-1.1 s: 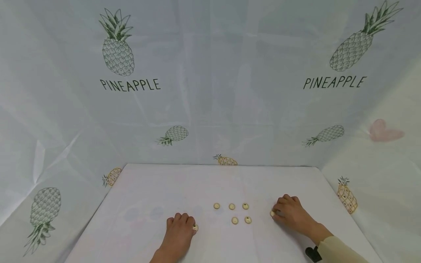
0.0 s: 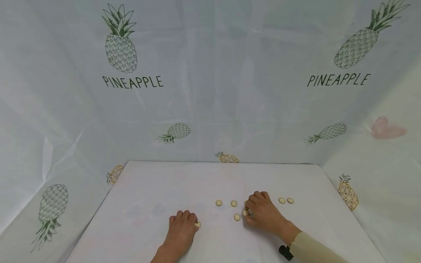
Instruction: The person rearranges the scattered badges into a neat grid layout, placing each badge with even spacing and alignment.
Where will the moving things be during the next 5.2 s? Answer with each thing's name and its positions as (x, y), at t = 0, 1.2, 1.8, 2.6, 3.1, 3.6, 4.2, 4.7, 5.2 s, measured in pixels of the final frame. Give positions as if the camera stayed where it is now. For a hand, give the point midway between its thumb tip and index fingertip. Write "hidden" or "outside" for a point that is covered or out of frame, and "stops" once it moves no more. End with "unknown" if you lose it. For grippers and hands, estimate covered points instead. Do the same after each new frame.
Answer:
round gold badge: (246, 213) (222, 218) stops
right hand: (249, 215) (224, 221) (223, 222) (224, 221) (250, 204) (284, 195) (289, 200) (287, 205) (287, 207)

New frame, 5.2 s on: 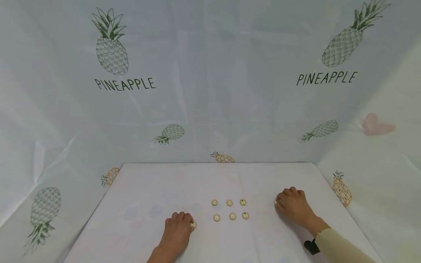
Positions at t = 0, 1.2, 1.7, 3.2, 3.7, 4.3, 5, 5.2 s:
round gold badge: (276, 201) (276, 203) (276, 203) (255, 216) (252, 220) (249, 228) stops
right hand: (281, 205) (280, 206) (279, 208) (259, 220) (256, 224) (252, 232) (251, 236) (251, 236)

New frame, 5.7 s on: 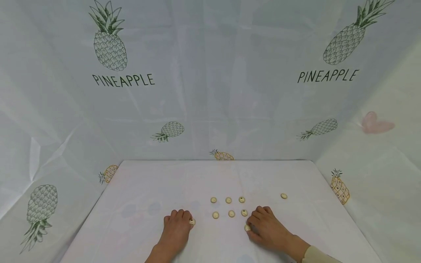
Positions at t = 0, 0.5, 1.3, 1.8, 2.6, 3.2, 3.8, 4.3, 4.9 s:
round gold badge: (284, 196) (284, 196) (284, 196) (284, 195) (284, 195) (284, 196) (284, 196) (276, 198) (261, 208)
right hand: (250, 232) (259, 214) (291, 194) (287, 200) (289, 199) (288, 199) (288, 201) (281, 201) (265, 211)

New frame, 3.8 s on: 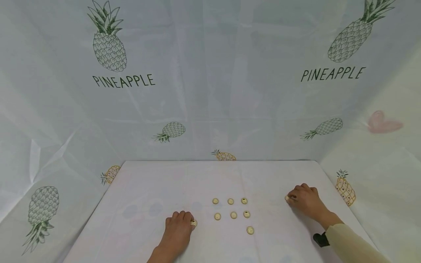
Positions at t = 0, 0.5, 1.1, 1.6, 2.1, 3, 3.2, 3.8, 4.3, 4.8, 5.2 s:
round gold badge: (287, 198) (279, 199) (263, 210) (250, 225) (242, 230) (237, 232) stops
right hand: (291, 202) (285, 203) (268, 213) (254, 228) (245, 234) (241, 235) stops

